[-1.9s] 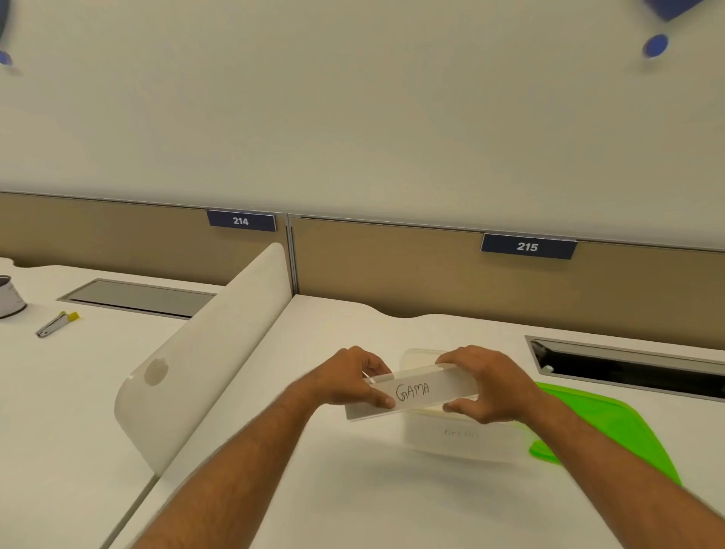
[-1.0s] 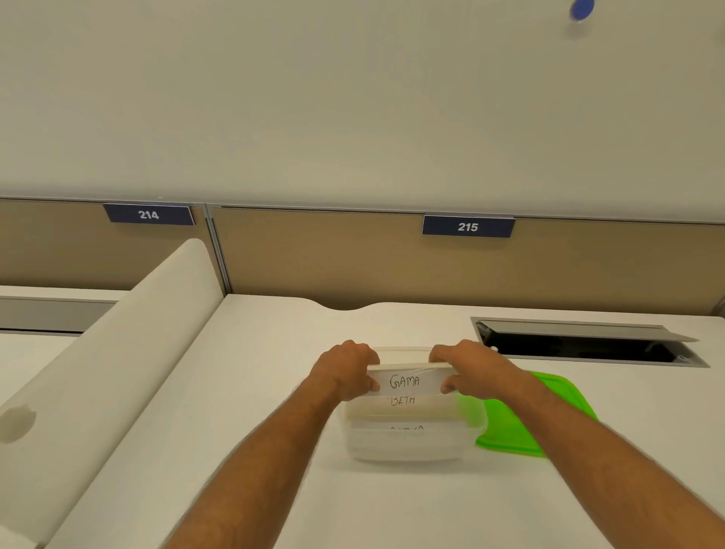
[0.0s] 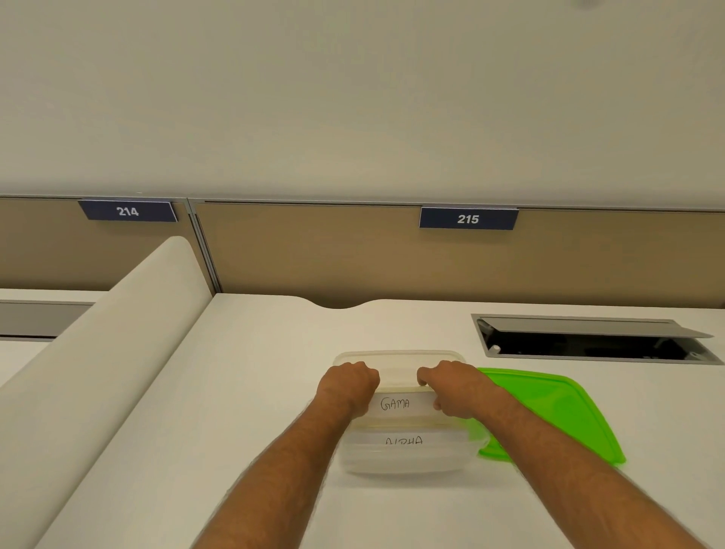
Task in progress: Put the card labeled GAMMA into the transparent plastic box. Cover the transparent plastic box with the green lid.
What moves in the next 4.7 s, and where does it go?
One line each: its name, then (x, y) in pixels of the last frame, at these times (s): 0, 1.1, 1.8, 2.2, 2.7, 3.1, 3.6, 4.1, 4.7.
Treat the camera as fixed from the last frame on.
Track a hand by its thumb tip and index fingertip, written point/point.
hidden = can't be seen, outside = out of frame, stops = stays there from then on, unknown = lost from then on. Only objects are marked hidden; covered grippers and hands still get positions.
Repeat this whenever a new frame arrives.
white card labeled GAMA: (399, 404) (398, 405) (393, 422) (390, 468) (391, 525) outside stops
transparent plastic box: (407, 415) (404, 415) (400, 437) (397, 486) outside outside outside outside outside
white card labeled ALPHA: (403, 441) (404, 443) (400, 464) (397, 520) outside outside outside stops
left hand: (354, 395)/(359, 382) (335, 384)/(352, 378) (318, 413)/(326, 393) (307, 455)/(317, 427) (298, 515)/(310, 481) outside/(305, 514) outside/(297, 521) (294, 535)/(277, 492) (474, 532)/(425, 436)
right hand: (441, 397)/(426, 379) (476, 391)/(468, 380) (480, 407)/(466, 390) (493, 457)/(477, 429) (500, 519)/(487, 486) outside/(483, 514) outside/(484, 523) outside/(502, 506) (559, 541)/(560, 460)

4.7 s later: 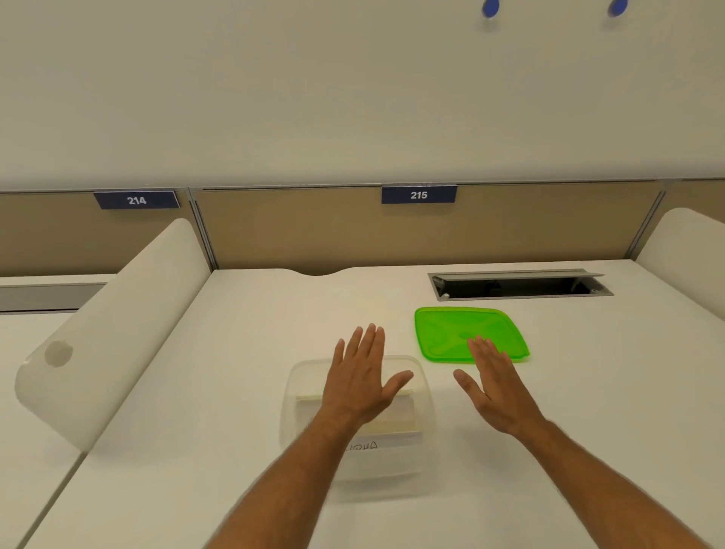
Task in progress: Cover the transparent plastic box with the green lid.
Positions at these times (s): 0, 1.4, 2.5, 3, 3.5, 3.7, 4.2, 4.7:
green plastic lid: (468, 334) (468, 333) (501, 324) (466, 337) (407, 337) (387, 311) (381, 316) (371, 365)
left hand: (407, 370)/(378, 326) (473, 342)/(424, 341) (465, 306)/(454, 301) (419, 291)/(414, 296) (353, 315)/(353, 318) (363, 335)/(358, 323) (369, 337)/(366, 334) (295, 328)/(310, 353)
right hand: (461, 374)/(469, 339) (520, 367)/(524, 344) (565, 317)/(570, 305) (527, 298)/(527, 288) (458, 326)/(471, 317) (435, 330)/(449, 325) (421, 335)/(421, 324) (430, 341)/(418, 336)

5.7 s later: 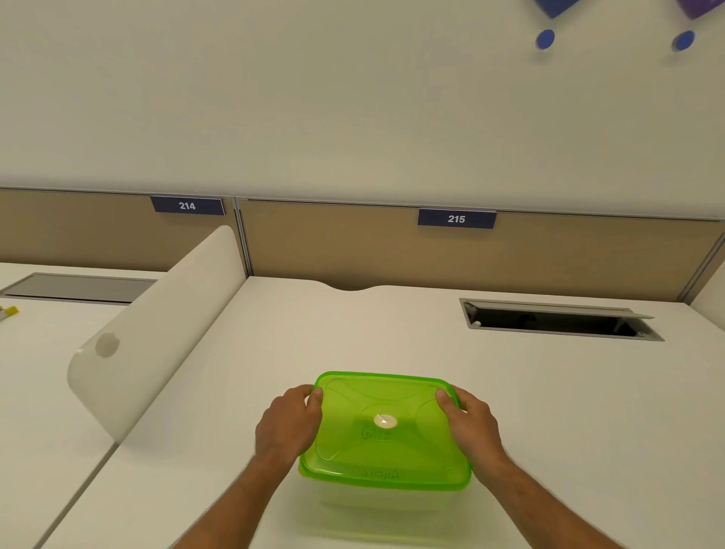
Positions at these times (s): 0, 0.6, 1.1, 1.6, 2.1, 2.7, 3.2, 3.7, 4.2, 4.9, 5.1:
left hand: (316, 385)/(314, 384) (316, 389)/(313, 399) (315, 387)/(312, 400) (336, 354)/(320, 377) (313, 371)/(319, 376) (332, 365)/(319, 391) (332, 421)/(305, 433) (332, 454)/(304, 483) (330, 464)/(305, 484) (339, 433)/(307, 399) (374, 428)/(347, 376)
right hand: (439, 391)/(439, 388) (444, 385)/(438, 396) (440, 386)/(439, 395) (441, 387)/(441, 394) (441, 387)/(440, 393) (442, 387)/(443, 396) (437, 427)/(457, 451) (442, 462)/(462, 488) (443, 463)/(460, 486) (437, 423)/(464, 433) (395, 435)/(421, 392)

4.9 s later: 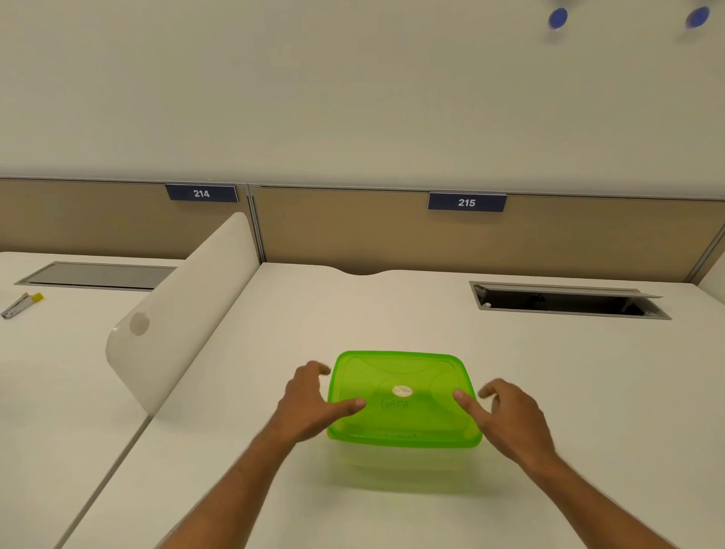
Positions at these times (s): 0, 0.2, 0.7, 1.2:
left hand: (363, 401)/(330, 373) (398, 395)/(367, 351) (400, 402)/(383, 358) (395, 400)/(382, 390)
right hand: (455, 391)/(480, 402) (417, 401)/(438, 365) (406, 408)/(420, 362) (406, 408)/(416, 364)

